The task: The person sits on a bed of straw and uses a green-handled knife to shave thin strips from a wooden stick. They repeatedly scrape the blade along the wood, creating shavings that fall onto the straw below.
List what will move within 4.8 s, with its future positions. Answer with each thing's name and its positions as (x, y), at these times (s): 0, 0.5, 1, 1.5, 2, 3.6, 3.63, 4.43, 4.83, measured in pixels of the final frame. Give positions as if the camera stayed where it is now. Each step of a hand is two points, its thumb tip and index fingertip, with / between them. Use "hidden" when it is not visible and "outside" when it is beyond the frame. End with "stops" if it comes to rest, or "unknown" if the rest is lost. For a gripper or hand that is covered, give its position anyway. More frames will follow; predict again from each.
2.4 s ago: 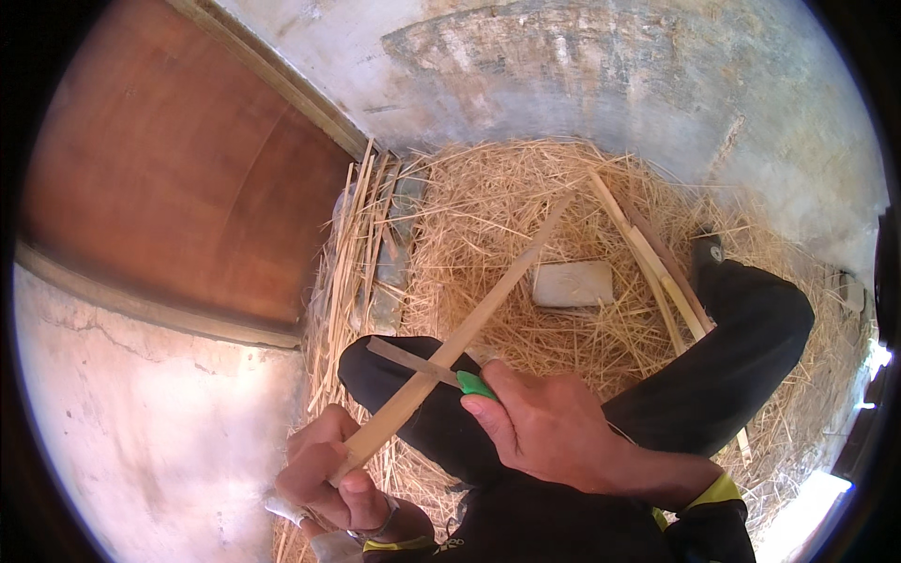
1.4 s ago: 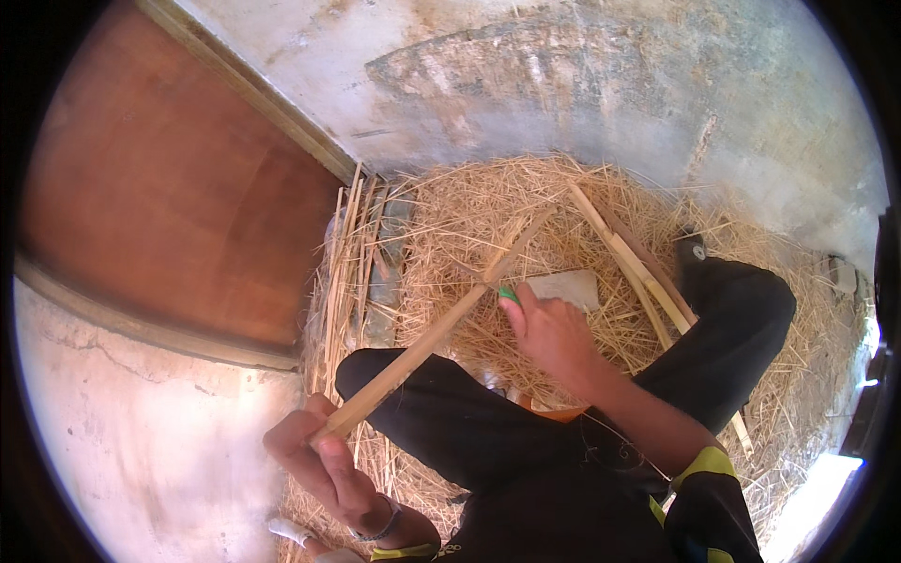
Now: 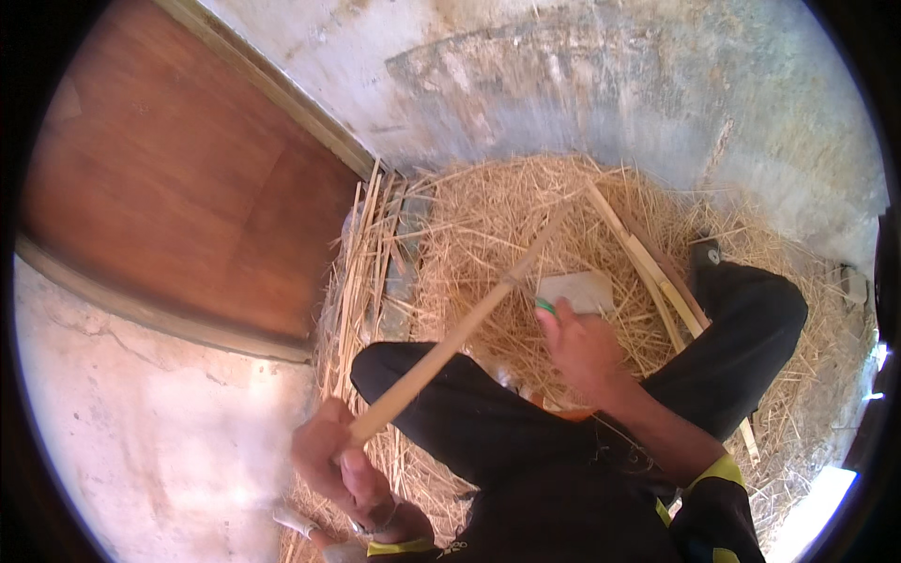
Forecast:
long flat wooden stick: (462, 332) (493, 313) (490, 300) (490, 308) (485, 311) (477, 315) (473, 315) (481, 306) (483, 302)
green-handled knife: (536, 301) (488, 367) (528, 334) (518, 319) (534, 303) (516, 338) (503, 346) (529, 299) (505, 310)
left hand: (343, 459)/(340, 430) (396, 458)/(372, 438) (352, 423)/(341, 419) (349, 439)/(340, 435) (350, 435)/(344, 428) (342, 434)/(345, 422) (343, 435)/(345, 421) (345, 434)/(338, 430) (329, 418)/(335, 411)
right hand: (527, 337)/(544, 331) (486, 389)/(517, 377) (530, 355)/(548, 351) (515, 334)/(536, 335) (531, 322)/(549, 324) (515, 363)/(534, 361) (506, 371)/(527, 367) (520, 324)/(540, 325) (512, 323)/(530, 322)

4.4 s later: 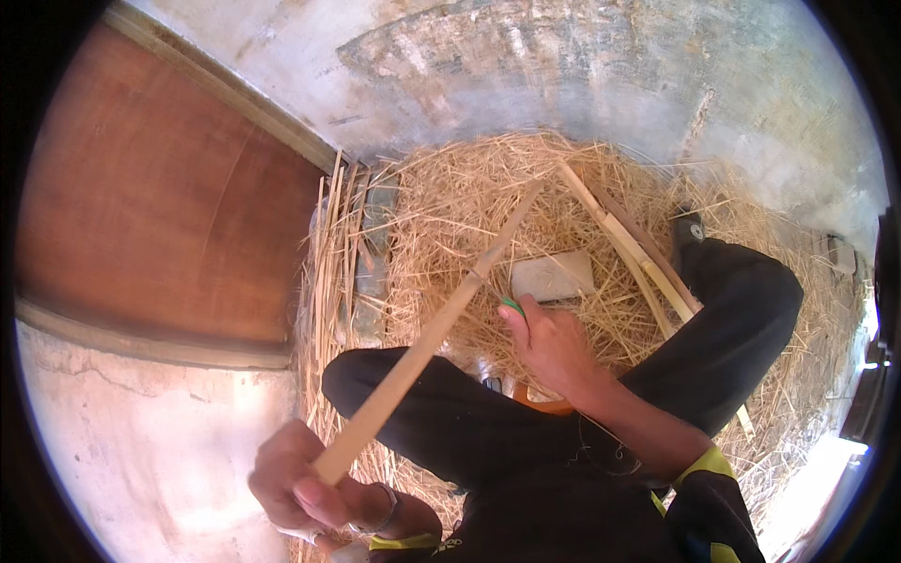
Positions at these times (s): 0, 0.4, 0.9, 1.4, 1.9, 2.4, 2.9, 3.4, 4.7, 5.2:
long flat wooden stick: (441, 325) (444, 317) (445, 316) (446, 312) (424, 327) (426, 336) (405, 334) (410, 334) (408, 321) (411, 317)
green-handled knife: (501, 298) (475, 312) (510, 289) (507, 287) (410, 370) (430, 363) (446, 349) (454, 383) (441, 371) (457, 292)
left hand: (304, 481)/(303, 468) (289, 462)/(299, 447) (285, 477)/(294, 463) (274, 473)/(288, 463) (258, 472)/(283, 454) (278, 443)/(321, 432) (270, 409)/(306, 405) (248, 428)/(294, 416) (223, 424)/(277, 415) (235, 420)/(284, 415)
right hand: (493, 327)/(515, 326) (484, 327)/(504, 323) (502, 311)/(520, 313) (516, 299)/(531, 303) (429, 391)/(454, 377) (432, 384)/(453, 366) (460, 368)/(478, 357) (459, 418)/(489, 403) (456, 392)/(482, 378) (486, 309)/(503, 303)

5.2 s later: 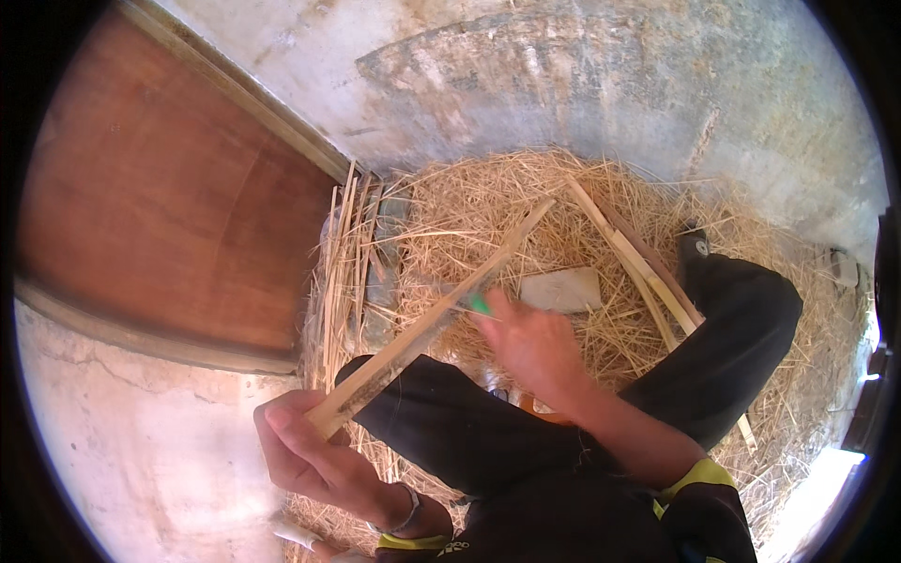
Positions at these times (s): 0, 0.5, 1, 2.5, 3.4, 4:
long flat wooden stick: (434, 318) (434, 307) (441, 308) (442, 326) (428, 308) (409, 367)
green-handled knife: (470, 300) (459, 354) (587, 262) (476, 309) (557, 283) (534, 257)
left hand: (256, 413)/(303, 411) (236, 407)/(282, 408) (236, 402)/(284, 398) (286, 424)/(322, 407) (238, 411)/(283, 408) (172, 468)/(201, 460)
right hand: (498, 317)/(515, 311) (478, 360)/(492, 345) (582, 266)/(591, 270) (492, 321)/(510, 316) (556, 289)/(571, 297) (533, 267)/(548, 266)

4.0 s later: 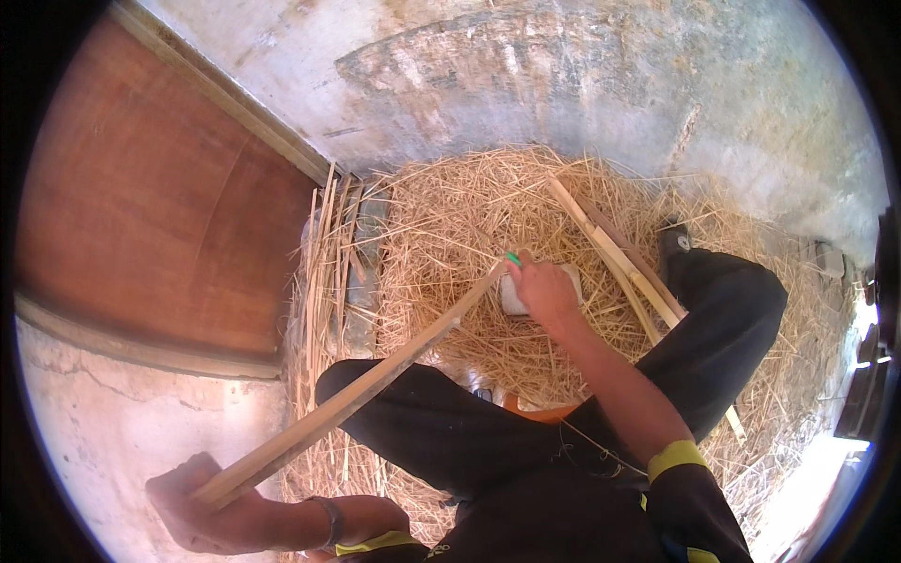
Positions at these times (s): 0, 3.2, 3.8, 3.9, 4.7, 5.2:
long flat wooden stick: (386, 372) (398, 309) (402, 315) (399, 320) (397, 315) (383, 345)
green-handled knife: (510, 256) (435, 305) (749, 339) (758, 334) hidden (621, 179)
dark machete with wooden handle: hidden (736, 338) (736, 338) (729, 340) (861, 218) (569, 285)
left hand: (159, 479)/(187, 471) (95, 416)/(103, 403) (200, 436)/(228, 428) (203, 434)/(227, 429) (193, 402)/(220, 394) (216, 437)/(247, 427)
right hand: (509, 266)/(524, 265) (449, 334)/(456, 317) (735, 334)/(740, 335) (728, 359)/(734, 358) (860, 230)/(860, 211) (612, 206)/(624, 208)

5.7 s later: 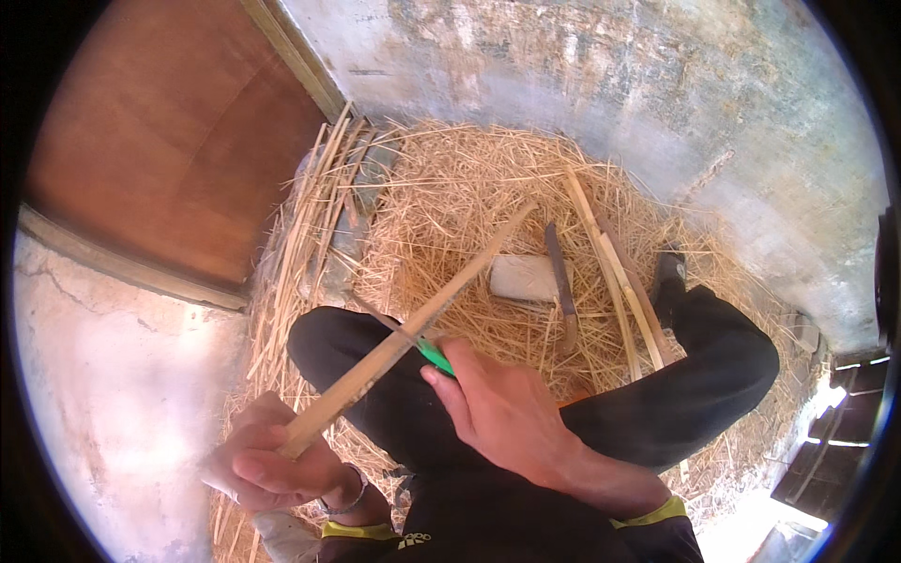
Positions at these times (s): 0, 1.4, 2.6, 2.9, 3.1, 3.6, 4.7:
long flat wooden stick: (415, 325) (410, 257) (402, 229) (415, 238) (417, 250) (434, 272) (446, 276)
green-handled knife: (420, 343) (547, 228) (435, 284) (411, 309) (412, 307) (424, 339) (424, 343)
left hand: (231, 445)/(269, 438) (119, 301)/(164, 328) (180, 328)/(228, 333) (207, 337)/(256, 343) (222, 343)/(268, 342) (236, 386)/(272, 383) (264, 420)/(290, 390)
right hand: (437, 381)/(449, 352) (523, 245)/(522, 257) (454, 309)/(466, 294) (427, 338)/(442, 318) (434, 337)/(445, 317) (444, 360)/(464, 349) (446, 363)/(468, 355)

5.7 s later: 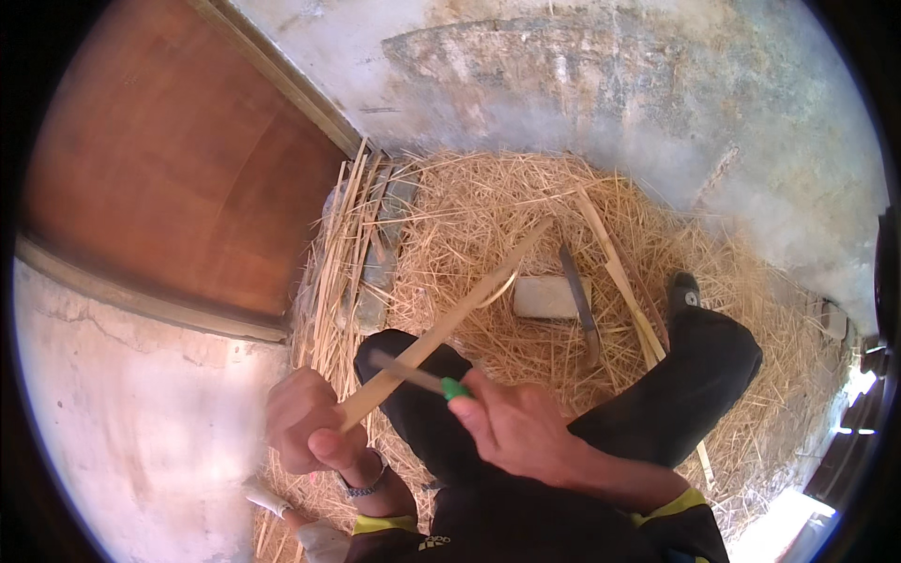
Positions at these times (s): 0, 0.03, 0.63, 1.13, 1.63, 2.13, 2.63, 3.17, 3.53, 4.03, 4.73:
long flat wooden stick: (448, 324) (450, 322) (436, 314) (424, 318) (425, 321) (428, 319) (431, 312) (444, 317) (431, 321) (446, 317) (427, 313)
green-handled knife: (445, 387) (436, 391) (495, 303) (471, 290) (431, 347) (452, 337) (490, 310) (437, 370) (482, 334) (440, 367) (489, 307)
left hand: (309, 434)/(328, 419) (306, 433)/(326, 418) (265, 407)/(298, 401) (254, 396)/(298, 394) (263, 400)/(304, 395) (292, 409)/(314, 395) (277, 405)/(304, 402) (313, 449)/(324, 421) (305, 434)/(321, 416) (321, 460)/(327, 423) (283, 409)/(307, 404)
right hand: (457, 397)/(475, 395) (451, 401)/(468, 397) (499, 319)/(511, 328) (483, 302)/(490, 309) (446, 354)/(465, 351) (465, 348)/(479, 344) (484, 333)/(498, 335) (439, 385)/(460, 384) (482, 357)/(493, 351) (451, 373)/(471, 374) (484, 328)/(498, 331)

